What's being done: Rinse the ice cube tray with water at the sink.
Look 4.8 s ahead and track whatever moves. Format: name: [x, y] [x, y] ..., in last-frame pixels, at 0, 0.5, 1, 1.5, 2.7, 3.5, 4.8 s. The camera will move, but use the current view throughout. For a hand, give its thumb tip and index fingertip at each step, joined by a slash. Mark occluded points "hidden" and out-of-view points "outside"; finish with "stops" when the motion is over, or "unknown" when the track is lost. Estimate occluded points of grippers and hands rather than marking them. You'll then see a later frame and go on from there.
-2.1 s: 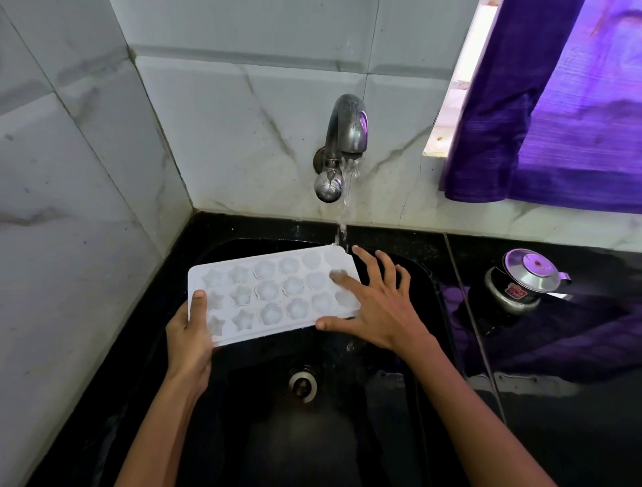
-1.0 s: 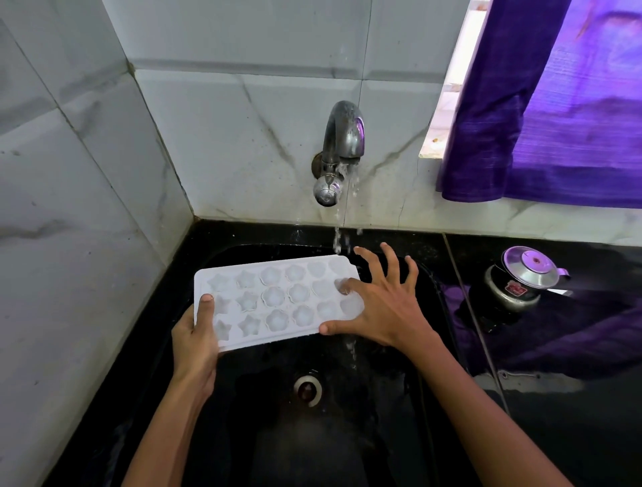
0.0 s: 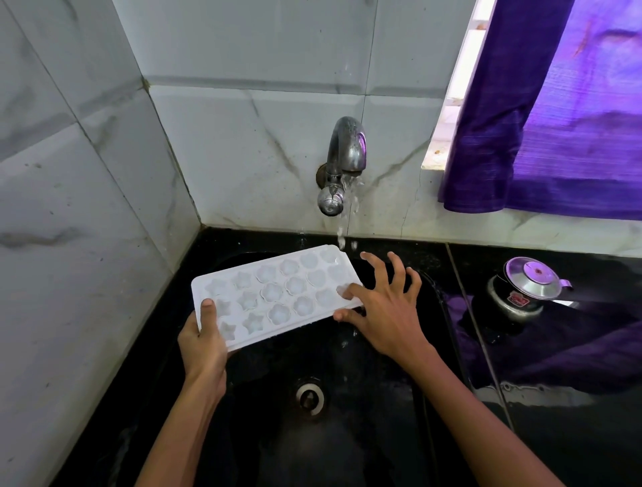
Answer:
white ice cube tray: [281, 296] [289, 300] [291, 309] [310, 313] [307, 312] [308, 310] [305, 303]
left hand: [209, 298]/[222, 298] [218, 304]/[229, 303] [221, 314]/[233, 311] [239, 305]/[251, 303] [238, 306]/[251, 304] [238, 304]/[249, 305] [236, 301]/[248, 301]
right hand: [335, 310]/[346, 295] [341, 316]/[354, 299] [346, 330]/[357, 310] [342, 330]/[357, 304] [342, 303]/[349, 297] [343, 286]/[346, 285] [321, 307]/[334, 287]

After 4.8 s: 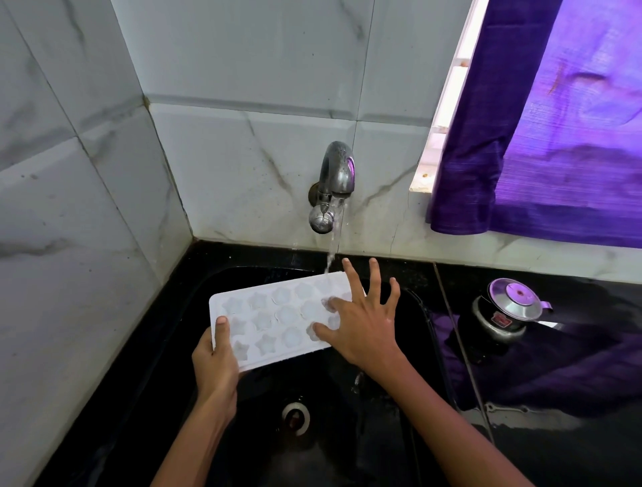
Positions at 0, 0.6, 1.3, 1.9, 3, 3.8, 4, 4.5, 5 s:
white ice cube tray: [293, 319] [278, 305] [289, 312] [308, 319] [310, 327] [310, 309] [313, 310] [316, 313] [310, 303]
left hand: [224, 316]/[236, 316] [210, 314]/[223, 312] [218, 315]/[231, 316] [238, 315]/[251, 316] [239, 316]/[254, 316] [242, 303]/[256, 306] [246, 300]/[259, 303] [249, 306]/[261, 307] [242, 299]/[256, 301]
right hand: [308, 323]/[323, 303] [313, 323]/[315, 299] [325, 343]/[335, 324] [327, 348]/[340, 329] [313, 310]/[315, 303] [307, 322]/[317, 301] [308, 324]/[325, 305] [310, 330]/[322, 308] [314, 321]/[339, 304]

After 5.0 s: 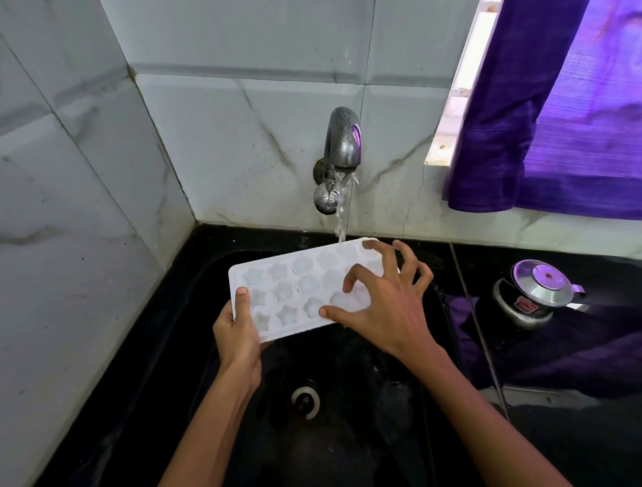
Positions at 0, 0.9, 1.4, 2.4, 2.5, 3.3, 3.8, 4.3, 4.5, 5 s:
white ice cube tray: [316, 289] [320, 286] [339, 297] [338, 312] [338, 312] [345, 295] [345, 295] [344, 295] [338, 295] [326, 289]
left hand: [244, 286]/[259, 289] [248, 282]/[261, 282] [267, 288]/[281, 288] [266, 294]/[282, 297] [267, 295]/[282, 296] [273, 283]/[287, 287] [273, 283]/[287, 286] [271, 284]/[284, 288] [264, 286]/[278, 287] [254, 286]/[268, 282]
right hand: [320, 310]/[347, 291] [333, 322]/[341, 308] [348, 342]/[361, 321] [315, 298]/[329, 291] [315, 298]/[324, 289] [321, 304]/[328, 296] [321, 305]/[330, 291] [320, 304]/[325, 298] [319, 307]/[331, 305] [318, 337]/[316, 316]

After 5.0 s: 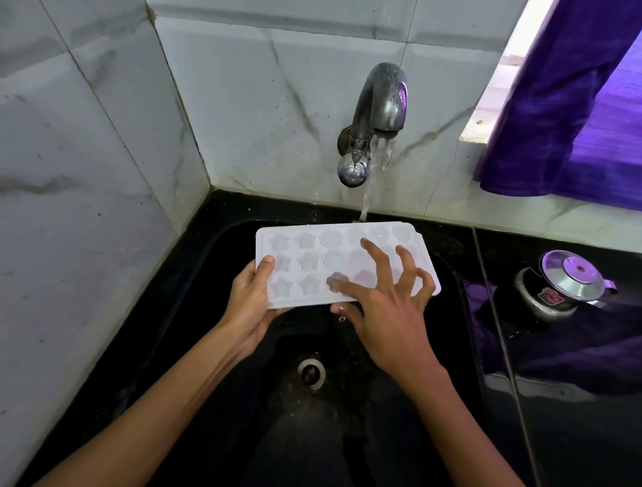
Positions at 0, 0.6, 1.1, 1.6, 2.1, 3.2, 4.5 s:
white ice cube tray: [345, 264] [365, 273] [369, 280] [382, 280] [383, 282] [375, 276] [369, 272]
left hand: [272, 256]/[285, 253] [292, 260]/[307, 259] [298, 264]/[312, 265] [309, 260]/[324, 263] [311, 262]/[325, 264] [306, 262]/[321, 263] [302, 259]/[315, 260]
right hand: [333, 312]/[333, 291] [351, 319]/[353, 306] [345, 323]/[359, 310] [332, 263]/[336, 255] [334, 268]/[339, 260] [319, 285]/[329, 271] [320, 305]/[328, 288]

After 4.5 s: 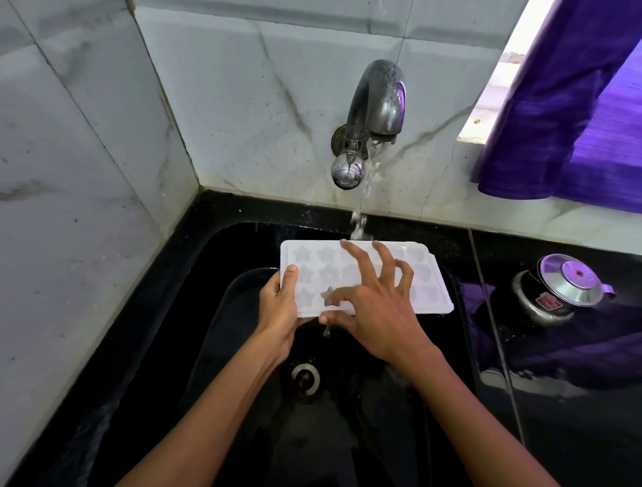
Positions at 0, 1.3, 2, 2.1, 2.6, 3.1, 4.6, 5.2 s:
white ice cube tray: [364, 278] [372, 281] [381, 280] [383, 281] [389, 290] [393, 295] [390, 285] [385, 279]
left hand: [294, 264]/[308, 266] [300, 261]/[320, 270] [303, 260]/[326, 268] [307, 260]/[329, 268] [312, 263]/[335, 274] [315, 270]/[338, 278] [311, 263]/[335, 271] [307, 259]/[329, 268]
right hand: [314, 314]/[321, 295] [320, 319]/[326, 303] [322, 293]/[341, 293] [328, 257]/[336, 263] [313, 270]/[325, 259] [318, 280]/[322, 273] [316, 292]/[327, 286] [312, 305]/[312, 290]

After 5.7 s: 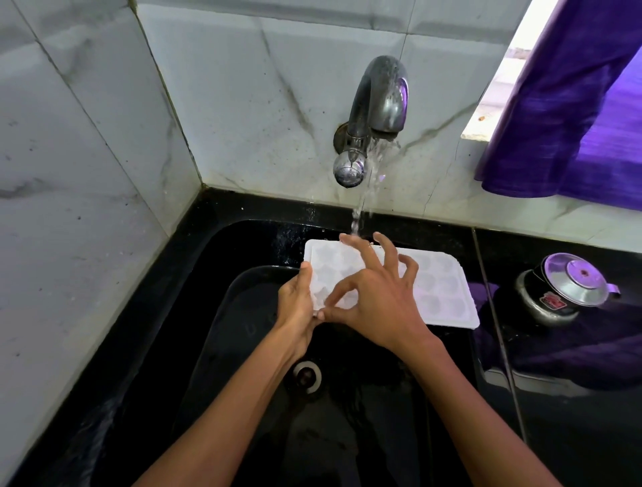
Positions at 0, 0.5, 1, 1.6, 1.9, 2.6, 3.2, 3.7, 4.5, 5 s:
white ice cube tray: [388, 284] [357, 274] [340, 268] [336, 262] [334, 260] [332, 261] [340, 290] [331, 348] [323, 421] [322, 404]
left hand: [308, 260]/[331, 268] [274, 253]/[297, 258] [260, 248]/[282, 253] [256, 244]/[279, 249] [256, 241]/[278, 247] [250, 239]/[274, 246] [251, 265]/[267, 268] [254, 327]/[263, 339] [245, 391]/[254, 402] [224, 374]/[238, 372]
right hand: [314, 313]/[326, 304] [372, 194]/[359, 206] [331, 172]/[331, 172] [335, 182]/[337, 169] [327, 167]/[330, 165] [340, 158]/[331, 184] [424, 297]/[412, 285] [411, 352]/[405, 338] [408, 444]/[400, 431] [432, 432]/[431, 434]

